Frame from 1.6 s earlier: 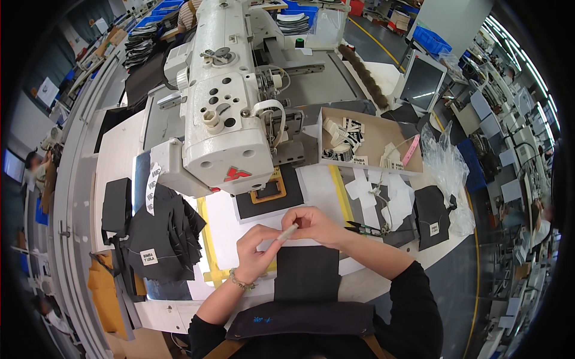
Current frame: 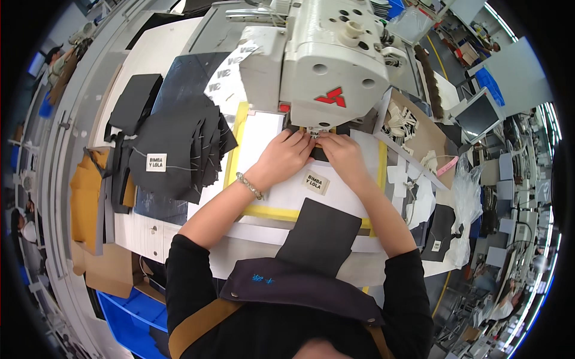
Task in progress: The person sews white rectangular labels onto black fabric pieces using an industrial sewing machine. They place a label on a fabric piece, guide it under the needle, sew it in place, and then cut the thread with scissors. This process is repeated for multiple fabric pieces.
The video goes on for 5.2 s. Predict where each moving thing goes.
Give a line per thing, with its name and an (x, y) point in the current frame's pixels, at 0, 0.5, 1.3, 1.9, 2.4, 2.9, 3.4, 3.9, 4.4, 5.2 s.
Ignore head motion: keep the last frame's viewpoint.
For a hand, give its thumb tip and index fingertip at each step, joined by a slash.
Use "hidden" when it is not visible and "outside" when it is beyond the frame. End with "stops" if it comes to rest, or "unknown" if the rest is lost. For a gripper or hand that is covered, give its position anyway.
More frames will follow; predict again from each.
white rectangular printed label: (318, 134) (315, 135) (314, 135) (315, 135) (316, 137) (314, 136) (312, 135) (309, 134) (303, 135) (303, 135)
left hand: (309, 159)/(312, 141) (307, 166)/(313, 140) (302, 157)/(289, 132) (299, 153)/(291, 127) (286, 149)/(292, 126) (280, 138)/(284, 126) (279, 138)/(284, 125) (268, 141)/(273, 131) (263, 140)/(272, 130) (289, 154)/(300, 142)
right hand: (323, 149)/(319, 143) (322, 160)/(321, 144) (320, 161)/(311, 143) (323, 160)/(312, 142) (322, 161)/(311, 144) (321, 149)/(312, 133) (322, 150)/(315, 134) (315, 165)/(311, 146) (307, 170)/(306, 157) (308, 174)/(308, 163)

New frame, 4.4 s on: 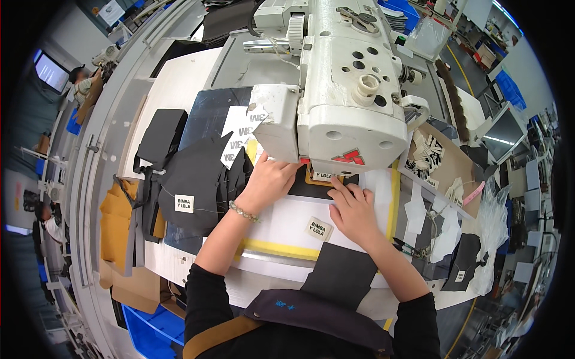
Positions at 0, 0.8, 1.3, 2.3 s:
left hand: (290, 176)/(298, 167) (316, 191)/(327, 179) (318, 189)/(330, 179) (312, 187)/(324, 180)
right hand: (333, 207)/(332, 194) (334, 210)/(334, 201) (352, 225)/(352, 219) (371, 234)/(374, 232)

